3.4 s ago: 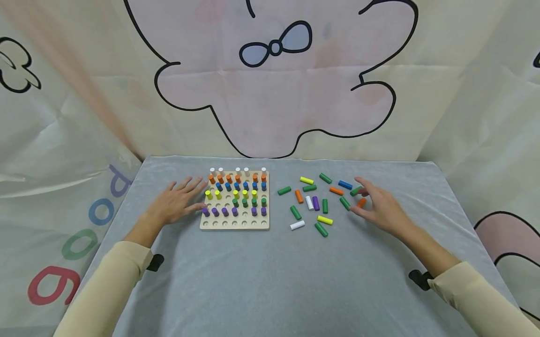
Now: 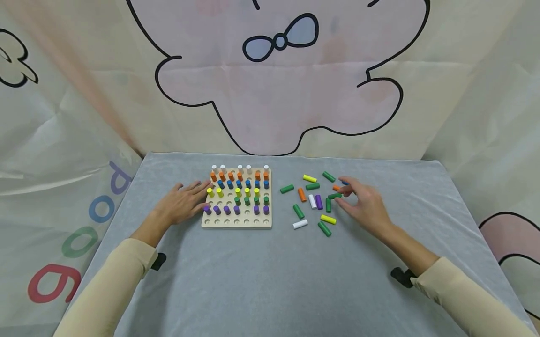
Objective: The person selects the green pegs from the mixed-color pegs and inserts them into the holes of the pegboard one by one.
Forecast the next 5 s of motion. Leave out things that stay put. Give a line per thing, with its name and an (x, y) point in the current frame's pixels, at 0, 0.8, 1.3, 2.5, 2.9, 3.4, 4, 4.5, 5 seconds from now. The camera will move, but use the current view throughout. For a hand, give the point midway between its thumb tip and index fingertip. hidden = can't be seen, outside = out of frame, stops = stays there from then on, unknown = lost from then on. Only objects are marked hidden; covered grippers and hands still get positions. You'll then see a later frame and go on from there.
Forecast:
green peg: (335, 196) (296, 205) (278, 213) (267, 217) stops
right hand: (342, 191) (299, 199) (278, 208) (265, 216) (267, 216) (297, 205) (345, 183) (366, 184) (370, 185)

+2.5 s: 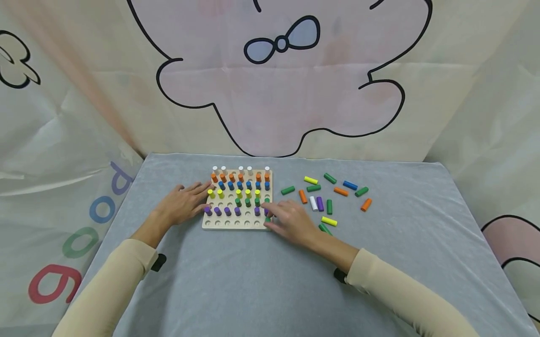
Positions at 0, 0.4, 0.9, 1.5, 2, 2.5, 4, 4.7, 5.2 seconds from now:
green peg: (361, 192) (361, 192) (361, 192) (361, 192) (361, 192) (362, 191) (353, 187) (310, 195) (281, 199)
right hand: (266, 217) (268, 218) (298, 207) (346, 185) (367, 186) (371, 187) (359, 183) (315, 192) (284, 198)

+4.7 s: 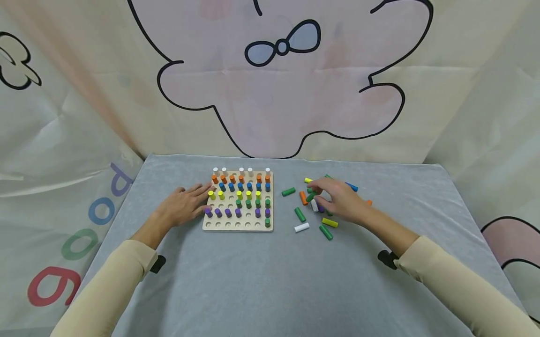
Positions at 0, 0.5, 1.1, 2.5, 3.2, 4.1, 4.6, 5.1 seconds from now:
green peg: (310, 197) (282, 201) (267, 209) (257, 220) stops
right hand: (315, 194) (284, 200) (268, 210) (255, 223) (269, 209) (332, 180) (337, 180) (337, 180)

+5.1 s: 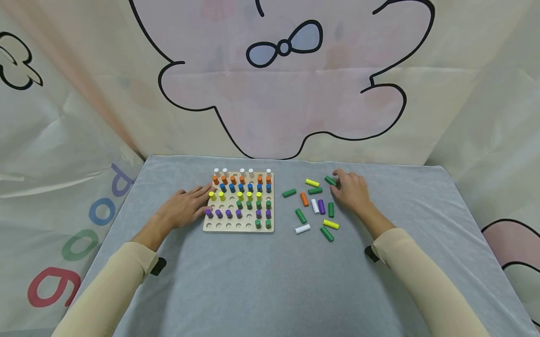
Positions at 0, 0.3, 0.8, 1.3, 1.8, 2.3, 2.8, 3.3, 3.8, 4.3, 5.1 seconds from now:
green peg: (331, 181) (330, 181) (325, 180) (323, 176) (311, 174) (292, 180) (270, 196) (259, 207) (251, 216) (250, 220) (249, 222)
right hand: (338, 181) (337, 180) (332, 177) (328, 174) (318, 172) (298, 179) (275, 194) (263, 206) (254, 215) (251, 219) (247, 221)

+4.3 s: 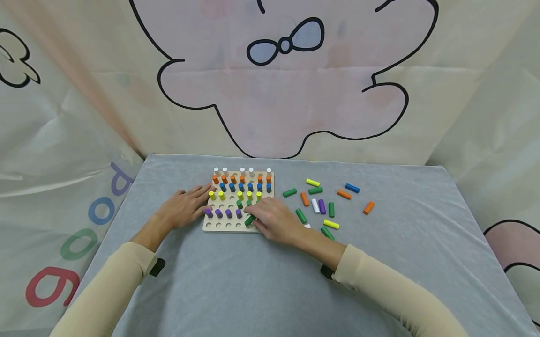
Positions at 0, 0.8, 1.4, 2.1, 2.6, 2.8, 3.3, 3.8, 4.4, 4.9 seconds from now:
right hand: (251, 219) (247, 222) (246, 221) (283, 204) (328, 200) (335, 202) (335, 206) (334, 208) (336, 208) (338, 211)

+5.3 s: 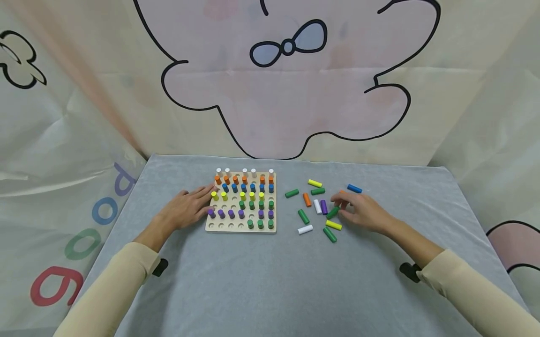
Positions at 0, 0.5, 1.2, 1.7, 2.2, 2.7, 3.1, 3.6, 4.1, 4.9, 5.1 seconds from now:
green peg: (332, 213) (327, 209) (302, 206) (284, 201) (262, 203) (250, 209) (244, 215) (241, 219) (240, 221) stops
right hand: (340, 209) (332, 206) (306, 204) (286, 200) (264, 203) (249, 208) (243, 214) (239, 219) (238, 221) (239, 222) (245, 221)

